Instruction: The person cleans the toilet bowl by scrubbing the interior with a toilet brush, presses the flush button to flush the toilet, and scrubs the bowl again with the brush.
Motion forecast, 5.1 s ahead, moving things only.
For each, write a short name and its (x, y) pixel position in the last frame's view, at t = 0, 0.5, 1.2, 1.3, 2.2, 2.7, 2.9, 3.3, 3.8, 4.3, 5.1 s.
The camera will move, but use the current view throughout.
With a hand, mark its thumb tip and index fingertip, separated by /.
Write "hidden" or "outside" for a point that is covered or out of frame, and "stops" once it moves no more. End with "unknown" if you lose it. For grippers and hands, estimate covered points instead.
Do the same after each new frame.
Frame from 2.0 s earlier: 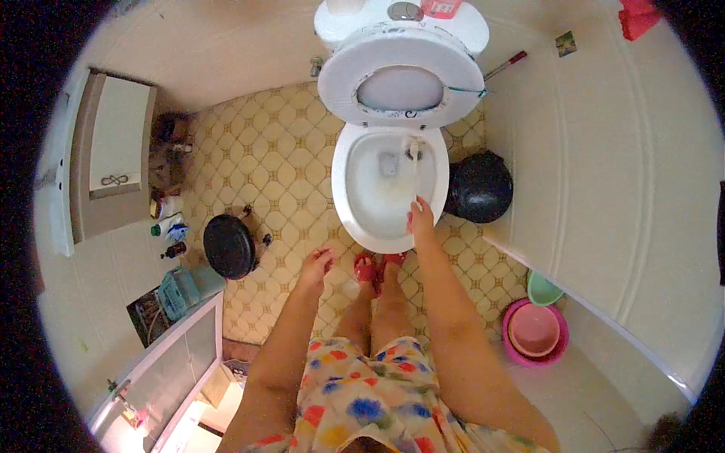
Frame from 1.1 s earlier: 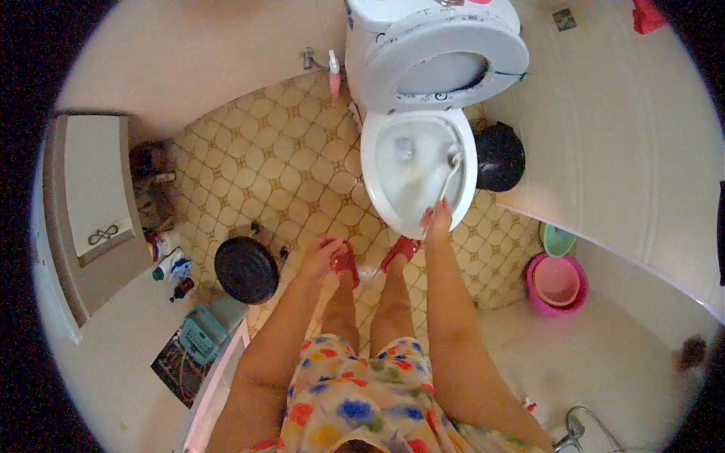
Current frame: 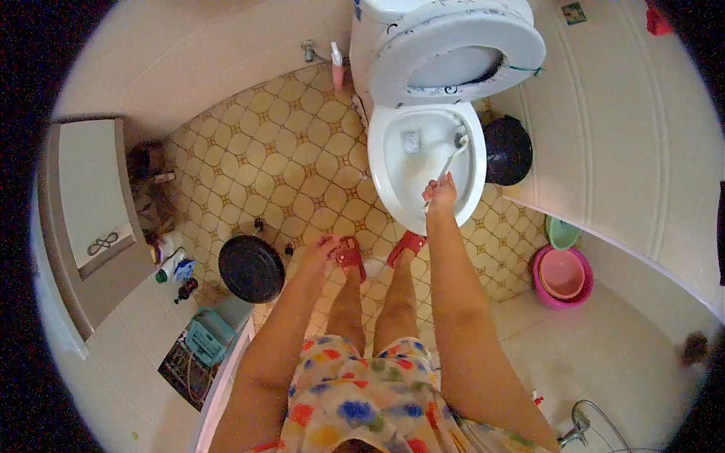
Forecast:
white toilet brush: (447, 166) (451, 165) (460, 183) (466, 187) (452, 154) (456, 154) (440, 154) (434, 155) (432, 158) (447, 151) (463, 173)
left hand: (335, 240)/(334, 237) (338, 239)/(338, 238) (342, 243)/(341, 240) (348, 245)/(347, 241) (351, 245)/(351, 244) (352, 247)/(352, 245) (352, 246)/(351, 242) (356, 245)/(355, 242) (370, 254)/(368, 251) (361, 253)/(360, 252) (410, 255)/(407, 253)
right hand: (445, 177)/(447, 174) (447, 178)/(450, 174) (454, 205)/(457, 197) (459, 210)/(462, 201) (445, 173)/(445, 164) (458, 173)/(458, 163) (441, 172)/(441, 162) (438, 170)/(436, 161) (434, 177)/(433, 165) (441, 163)/(438, 154) (456, 194)/(456, 186)

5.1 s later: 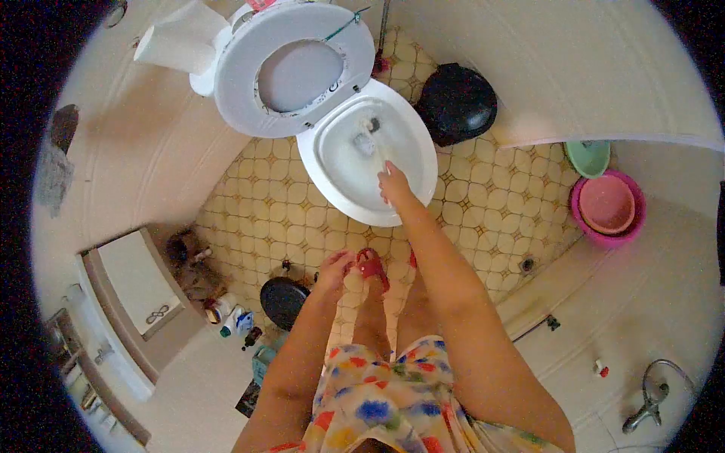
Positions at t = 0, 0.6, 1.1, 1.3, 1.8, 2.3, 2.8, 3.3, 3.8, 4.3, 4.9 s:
white toilet brush: (379, 153) (345, 165) (358, 181) (355, 184) (362, 176) (367, 160) (371, 167) (382, 174) (362, 171) (372, 172) (365, 178)
left hand: (349, 253)/(349, 252) (316, 265)/(317, 265) (345, 241)/(345, 242) (351, 234)/(351, 236) (360, 224)/(360, 226) (357, 220)/(357, 220) (355, 224)/(354, 224) (352, 222)/(352, 223) (345, 223)/(345, 222) (341, 225)/(342, 225) (344, 219)/(345, 220)
right hand: (378, 177)/(384, 168) (351, 183)/(347, 175) (373, 194)/(364, 185) (372, 198)/(364, 189) (380, 184)/(369, 178) (389, 161)/(379, 159) (402, 170)/(393, 166) (413, 168)/(403, 166) (395, 182)/(383, 170) (409, 176)/(395, 169) (394, 189)/(385, 180)

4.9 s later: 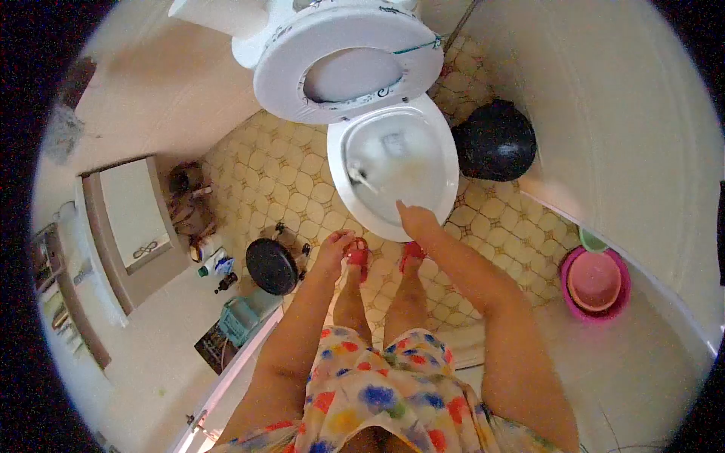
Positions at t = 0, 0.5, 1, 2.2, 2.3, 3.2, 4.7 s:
white toilet brush: (383, 195) (410, 215) (391, 211) (417, 180) (408, 173) (378, 156) (388, 151)
left hand: (352, 233)/(353, 232) (323, 222)/(325, 221) (288, 210)/(290, 210) (291, 217)/(293, 217) (291, 219)/(293, 218) (285, 211)/(286, 211) (292, 214)/(293, 215)
right hand: (407, 216)/(401, 203) (419, 230)/(424, 228) (391, 230)/(398, 231) (418, 200)/(424, 200) (410, 192)/(416, 194) (380, 159)/(378, 164) (396, 157)/(393, 157)

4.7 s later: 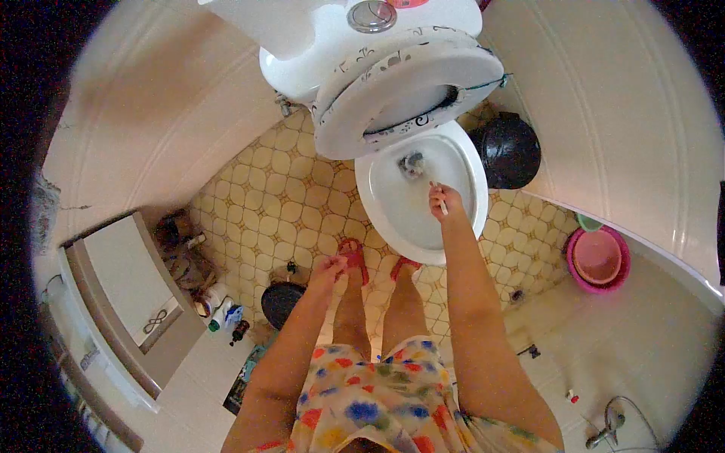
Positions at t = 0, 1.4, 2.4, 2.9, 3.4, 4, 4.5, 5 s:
white toilet brush: (428, 180) (409, 202) (445, 191) (426, 179) (434, 207) (444, 188) (408, 201) (402, 198)
left hand: (342, 261)/(342, 262) (338, 266)/(339, 266) (353, 274)/(354, 273) (352, 280)/(352, 280) (353, 275)/(353, 274) stops
right hand: (436, 185)/(436, 186) (416, 232)/(417, 228) (454, 194)/(453, 204) (431, 176)/(430, 185) (442, 220)/(439, 211) (452, 196)/(449, 189) (412, 215)/(411, 207) (409, 213)/(406, 204)

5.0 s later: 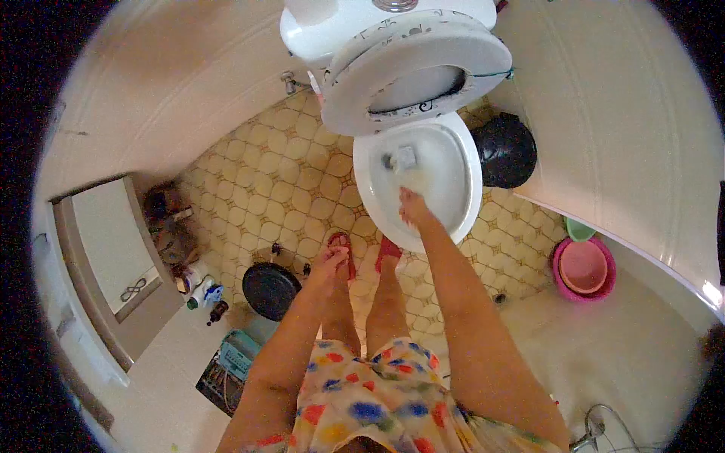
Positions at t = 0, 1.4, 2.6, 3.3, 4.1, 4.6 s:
white toilet brush: (398, 182) (411, 187) (446, 205) (430, 233) (409, 221) (410, 208)
left hand: (343, 250)/(344, 250) (314, 275)/(315, 275) (311, 275)/(312, 274) (293, 263)/(297, 262) (360, 242)/(366, 238) (376, 231)/(384, 223)
right hand: (403, 197)/(400, 189) (415, 200)/(414, 194) (445, 226)/(449, 219) (414, 239)/(424, 236) (414, 221)/(424, 214) (407, 215)/(415, 205)

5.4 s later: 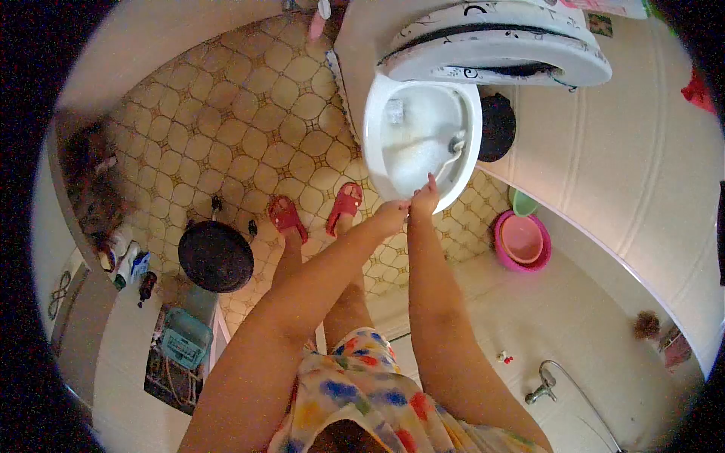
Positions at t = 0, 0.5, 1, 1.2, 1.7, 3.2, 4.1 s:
white toilet brush: (438, 172) (428, 190) (431, 173) (438, 161) (427, 193) (436, 172) (431, 193)
left hand: (409, 212)/(418, 209) (403, 207)/(408, 198) (407, 198)/(413, 187) (415, 201)/(416, 190) (403, 208)/(403, 205) (413, 195)/(413, 189) (409, 209)/(409, 204)
right hand: (426, 185)/(429, 173) (418, 193)/(425, 184) (419, 176)/(422, 165) (428, 170)/(431, 160) (413, 196)/(422, 191) (425, 180)/(431, 176) (419, 195)/(423, 189)

